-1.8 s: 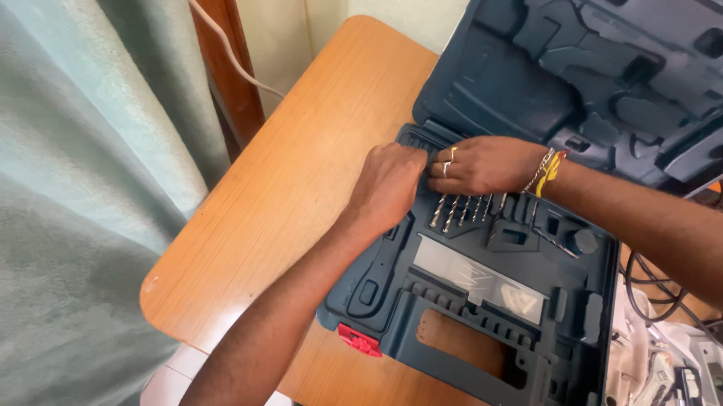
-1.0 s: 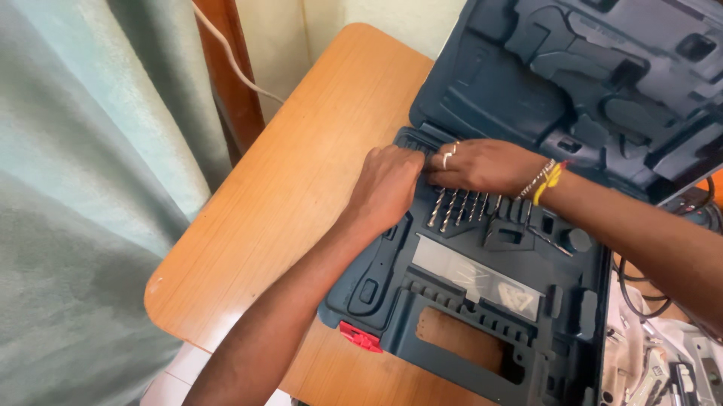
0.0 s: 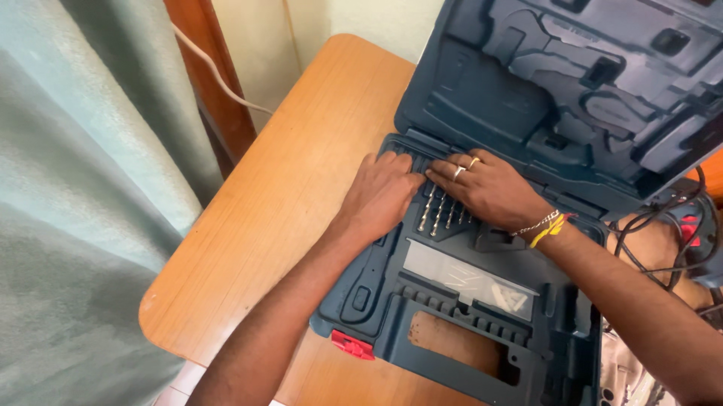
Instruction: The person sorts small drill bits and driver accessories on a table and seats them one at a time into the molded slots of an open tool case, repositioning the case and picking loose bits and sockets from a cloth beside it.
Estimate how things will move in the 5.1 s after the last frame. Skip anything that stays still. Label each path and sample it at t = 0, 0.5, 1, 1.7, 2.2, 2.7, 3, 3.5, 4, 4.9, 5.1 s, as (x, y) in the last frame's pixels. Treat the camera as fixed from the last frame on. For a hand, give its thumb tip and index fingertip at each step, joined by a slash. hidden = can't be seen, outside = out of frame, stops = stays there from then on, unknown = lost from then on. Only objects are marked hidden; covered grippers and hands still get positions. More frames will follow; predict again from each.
black twist drill bit: hidden hidden (681, 397) (681, 397) (695, 396) (709, 395) (716, 394) (479, 237) (454, 208) (478, 205) (488, 192)
black drill bit with silver shank: hidden hidden hidden outside (703, 400) (708, 387) (710, 380) (479, 251) (449, 212) (419, 148) (335, 105)
left hand: (409, 189)/(415, 188) (411, 186)/(414, 187) (349, 185)/(345, 185) (370, 180)/(351, 186) (383, 184)/(366, 191) (417, 179)/(391, 197) (429, 172)/(416, 185) (442, 238)/(445, 227) (447, 235)/(443, 233) (426, 162)/(429, 159) (357, 116)/(360, 118)
right hand: (455, 191)/(431, 169) (490, 207)/(477, 185) outside outside outside/(689, 402) (682, 387)/(694, 369) (691, 403)/(707, 375) (484, 241)/(476, 217) (455, 223)/(455, 202) (488, 204)/(495, 186) (491, 195)/(488, 181)

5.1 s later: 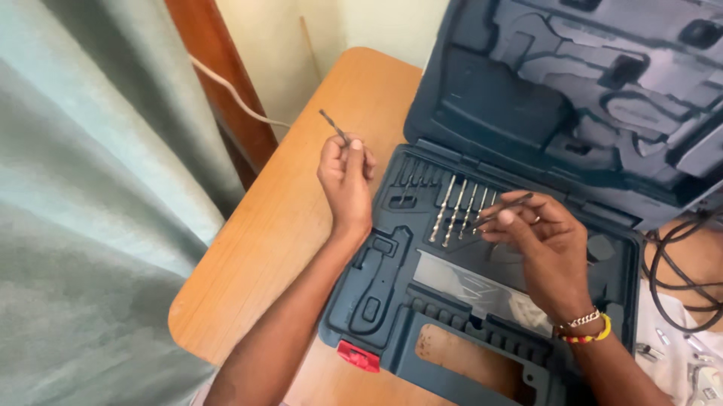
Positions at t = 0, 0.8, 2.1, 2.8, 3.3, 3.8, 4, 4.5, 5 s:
black twist drill bit: (500, 211) hidden hidden hidden hidden hidden hidden (396, 168) (396, 168)
black drill bit with silver shank: (338, 130) (349, 129) (378, 146) (378, 147) (379, 146) (438, 177) (457, 185) (545, 212) (515, 219)
left hand: (359, 139)/(363, 141) (363, 144)/(369, 150) (378, 162)/(377, 163) (379, 164)/(376, 167) (379, 163)/(376, 166) (421, 185)/(427, 171) (436, 199)/(438, 191) (431, 180)/(412, 203) (431, 183)/(404, 209)
right hand: (504, 214)/(501, 199) (400, 225)/(384, 209) (407, 216)/(400, 207) (407, 208)/(387, 198) (406, 206)/(397, 197) (436, 182)/(430, 158) (455, 194)/(450, 181) (557, 223)/(554, 210) (531, 246)/(514, 232)

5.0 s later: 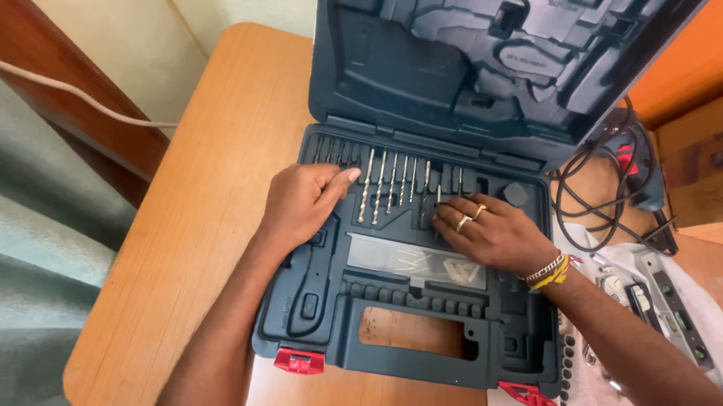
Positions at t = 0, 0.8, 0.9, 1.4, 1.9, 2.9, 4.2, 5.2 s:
black drill bit with silver shank: (438, 201) (442, 195) (447, 194) (457, 234) (459, 239) (449, 242) stops
left hand: (355, 171)/(332, 199) (359, 173)/(329, 201) (362, 175)/(333, 198) (424, 245)/(428, 220) (431, 243)/(434, 235) (421, 239)/(429, 237) (419, 227)/(428, 232) (419, 229)/(430, 226)
right hand: (454, 225)/(438, 214) (461, 221)/(444, 209) (464, 221)/(451, 208) (476, 238)/(482, 231) (471, 244)/(478, 238) (462, 248)/(466, 244) (457, 262)/(457, 248) (455, 264)/(456, 249)

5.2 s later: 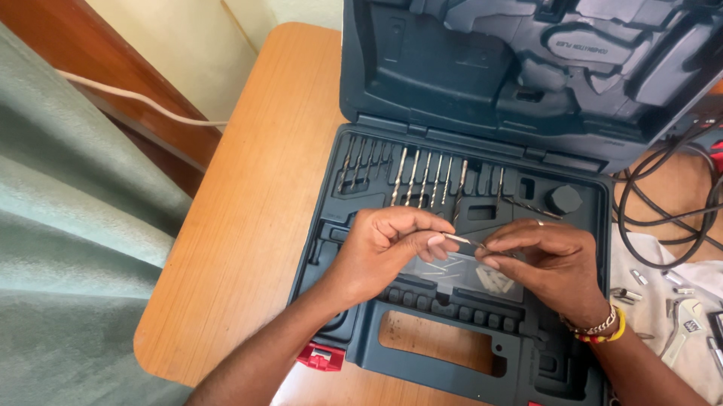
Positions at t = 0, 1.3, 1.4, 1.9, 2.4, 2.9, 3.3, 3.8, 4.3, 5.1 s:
black drill bit with silver shank: (473, 244) (473, 239) (474, 240) (470, 245) (464, 250) (476, 254) (471, 289) (494, 217) (476, 205) (476, 199)
left hand: (438, 235)/(451, 230) (440, 242)/(449, 232) (440, 243)/(448, 233) (439, 239)/(448, 231) (439, 236)/(449, 228) (444, 249)/(446, 248) (450, 274)/(454, 274) (438, 294)/(438, 273) (435, 292)/(436, 270) (426, 290)/(422, 277)
right hand: (492, 264)/(490, 248) (491, 251)/(491, 234) (491, 253)/(492, 235) (482, 267)/(485, 246) (472, 282)/(477, 252) (488, 268)/(498, 252) (495, 321)/(494, 314) (520, 259)/(497, 239) (493, 242)/(478, 224) (488, 235)/(468, 223)

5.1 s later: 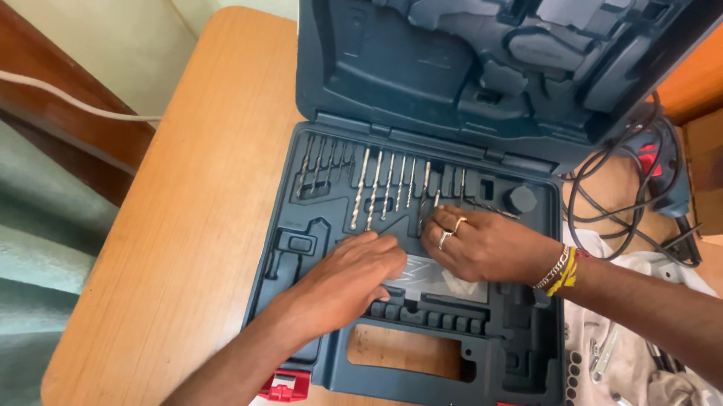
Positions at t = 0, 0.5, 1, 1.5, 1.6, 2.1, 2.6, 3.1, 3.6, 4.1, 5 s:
black drill bit with silver shank: (436, 205) (431, 208) (433, 205) (435, 206) (436, 206) (438, 189) (438, 196) (457, 203) hidden hidden hidden
left hand: (385, 294)/(384, 280) (384, 297)/(382, 281) (387, 297)/(380, 283) (388, 295)/(384, 281) (389, 296)/(384, 281) (390, 297)/(386, 282) (398, 303)/(391, 283) (444, 239)/(456, 203) (447, 226)/(454, 201) (451, 233)/(450, 206) (454, 229)/(462, 199)
right hand: (446, 241)/(428, 228) (446, 244)/(427, 230) (449, 241)/(430, 229) (447, 242)/(430, 227) (449, 244)/(432, 229) (460, 227)/(435, 209) (473, 193)/(449, 174) (477, 195)/(454, 174) (482, 193)/(461, 172) (480, 194)/(460, 179) (487, 186)/(465, 172)

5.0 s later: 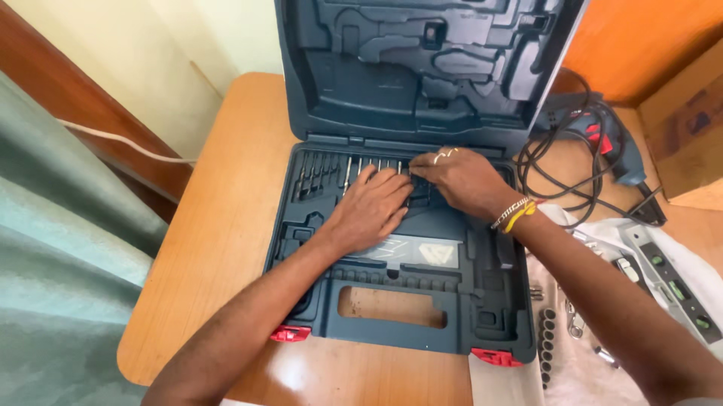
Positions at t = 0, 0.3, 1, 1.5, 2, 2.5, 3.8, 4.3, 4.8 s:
left hand: (407, 214)/(412, 190) (406, 216)/(409, 188) (412, 220)/(410, 181) (411, 220)/(408, 184) (407, 223)/(404, 189) (412, 225)/(403, 194) (385, 339)/(421, 301) (388, 367)/(405, 301) (355, 348)/(342, 300)
right hand: (434, 178)/(416, 170) (433, 181)/(414, 176) (436, 183)/(415, 174) (433, 187)/(412, 176) (420, 188)/(414, 182) (416, 189)/(412, 184) (528, 375)/(524, 351) (639, 385)/(650, 366) (615, 347)/(622, 336)

